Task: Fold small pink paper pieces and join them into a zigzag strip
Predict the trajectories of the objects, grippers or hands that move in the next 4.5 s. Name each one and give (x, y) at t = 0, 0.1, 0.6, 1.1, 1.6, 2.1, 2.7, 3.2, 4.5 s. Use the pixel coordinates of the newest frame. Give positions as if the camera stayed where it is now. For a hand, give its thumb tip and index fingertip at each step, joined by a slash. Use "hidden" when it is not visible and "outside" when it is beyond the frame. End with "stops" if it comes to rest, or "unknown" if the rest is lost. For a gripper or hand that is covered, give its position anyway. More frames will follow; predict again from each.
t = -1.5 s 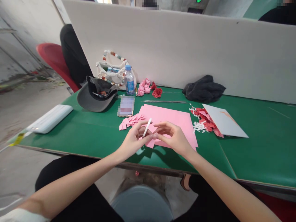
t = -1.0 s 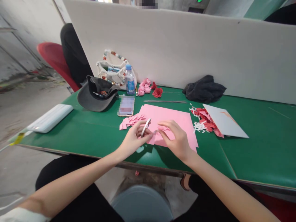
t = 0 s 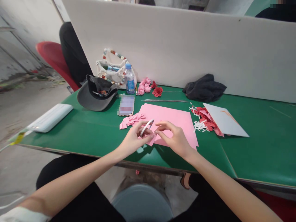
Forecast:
right hand: (158, 133)/(155, 126) (159, 131)/(156, 124) (203, 115)/(201, 111) unknown

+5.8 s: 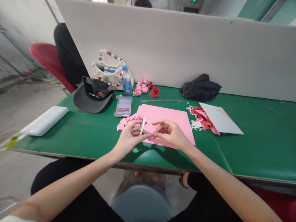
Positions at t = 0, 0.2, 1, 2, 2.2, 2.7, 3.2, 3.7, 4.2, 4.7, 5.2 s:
white tape roll: (142, 126) (136, 120) (146, 127) (140, 116) (136, 109) (135, 118) (139, 123) (143, 126) (141, 125) stops
pink paper zigzag strip: (152, 136) (154, 131) (151, 140) (151, 140) (151, 140) (151, 140) (147, 140) (148, 139) (148, 133) (146, 131) (148, 133)
left hand: (151, 135)/(145, 123) (146, 128)/(141, 116) (153, 138)/(154, 128) (141, 125)/(143, 127) (136, 118)/(139, 117) (144, 126)/(141, 115) (150, 132)/(145, 119) (155, 144)/(150, 122) (151, 134)/(147, 119) stops
right hand: (154, 135)/(153, 125) (156, 131)/(155, 124) (157, 134)/(152, 126) (160, 139)/(156, 137) (169, 123)/(172, 110) (169, 124)/(166, 111) (169, 122)/(166, 112) (156, 135)/(153, 124) (154, 133)/(158, 119) (157, 130)/(159, 117) (155, 132)/(157, 123)

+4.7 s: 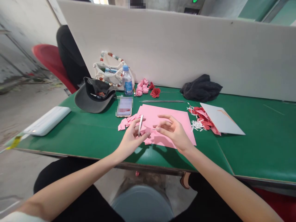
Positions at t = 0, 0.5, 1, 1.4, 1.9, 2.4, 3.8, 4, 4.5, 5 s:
left hand: (151, 134)/(146, 119) (151, 135)/(147, 120) (152, 135)/(147, 121) (152, 135)/(148, 122) (153, 136)/(148, 122) (153, 135)/(149, 122) stops
right hand: (158, 130)/(160, 117) (156, 132)/(158, 123) (156, 132)/(158, 124) (156, 132)/(159, 124) (154, 134)/(159, 120) (157, 132)/(160, 119) (155, 133)/(155, 127) (155, 134)/(155, 127) (192, 111)/(191, 107) (205, 118)/(200, 114)

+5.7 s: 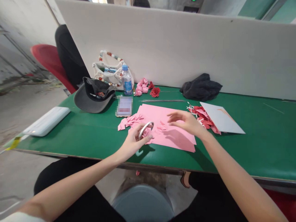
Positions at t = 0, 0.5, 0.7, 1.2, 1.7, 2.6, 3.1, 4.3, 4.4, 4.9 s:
white tape roll: (146, 130) (146, 132) (146, 132) (145, 132) (145, 126) (148, 130) (148, 129) (137, 114) (140, 119) (143, 125)
pink paper zigzag strip: (148, 133) (151, 136) (151, 135) (149, 134) (150, 140) (151, 140) (151, 140) (151, 140) (151, 140) (149, 136)
left hand: (153, 136)/(153, 125) (156, 139)/(154, 130) (156, 139)/(154, 130) (154, 139)/(153, 129) (149, 130)/(151, 122) (154, 138)/(156, 133) (153, 135)/(156, 134) (142, 122)/(143, 117) (147, 127)/(146, 117) (152, 135)/(149, 120)
right hand: (172, 123)/(169, 116) (158, 141)/(151, 129) (155, 140)/(151, 129) (152, 137)/(152, 127) (158, 135)/(158, 126) (157, 133)/(153, 127) (158, 133)/(153, 129) (156, 135)/(150, 124) (156, 135)/(149, 126) (157, 133)/(153, 122)

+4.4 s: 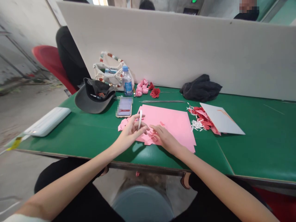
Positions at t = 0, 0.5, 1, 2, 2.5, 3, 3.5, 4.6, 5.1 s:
white tape roll: (140, 120) (143, 126) (141, 126) (143, 128) stops
pink paper zigzag strip: (149, 140) (149, 137) (147, 134) (150, 137) (150, 137) (149, 137) (150, 135) (150, 139) (150, 138)
left hand: (147, 128)/(146, 118) (152, 135)/(149, 121) (150, 133)/(146, 119) (151, 136)/(147, 123) (152, 136)/(149, 123) (152, 136)/(148, 123) (151, 135)/(147, 123) (152, 136)/(148, 125) (152, 136)/(148, 126)
right hand: (156, 136)/(149, 127) (156, 134)/(153, 123) (157, 129)/(160, 117) (155, 134)/(157, 122) (155, 133)/(156, 124) (155, 134)/(156, 123) (156, 131)/(156, 125) (156, 133)/(153, 129) (156, 134)/(152, 129)

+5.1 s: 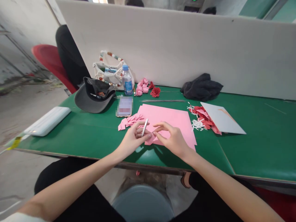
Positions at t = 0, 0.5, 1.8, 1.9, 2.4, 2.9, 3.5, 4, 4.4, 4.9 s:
white tape roll: (145, 127) (145, 128) (146, 127) (145, 127) (145, 127) (144, 127) (136, 119) (146, 125) (147, 128) (148, 127)
small folded pink paper piece: hidden (161, 128) (157, 134) (156, 136) (154, 137) (153, 136) hidden hidden hidden hidden
left hand: (152, 136)/(149, 125) (152, 136)/(149, 127) (153, 136)/(149, 125) (153, 136)/(149, 125) (152, 135)/(148, 125) (152, 134)/(148, 125) (143, 125)/(140, 115) (152, 135)/(154, 128) (154, 137)/(155, 135) (150, 135)/(155, 134)
right hand: (157, 133)/(153, 128) (167, 123)/(163, 118) (159, 133)/(158, 132) (156, 136)/(156, 135) (152, 138)/(155, 139) (153, 133)/(155, 137) (155, 127)/(151, 125) (156, 135)/(148, 129) (159, 131)/(154, 126) (159, 134)/(156, 136)

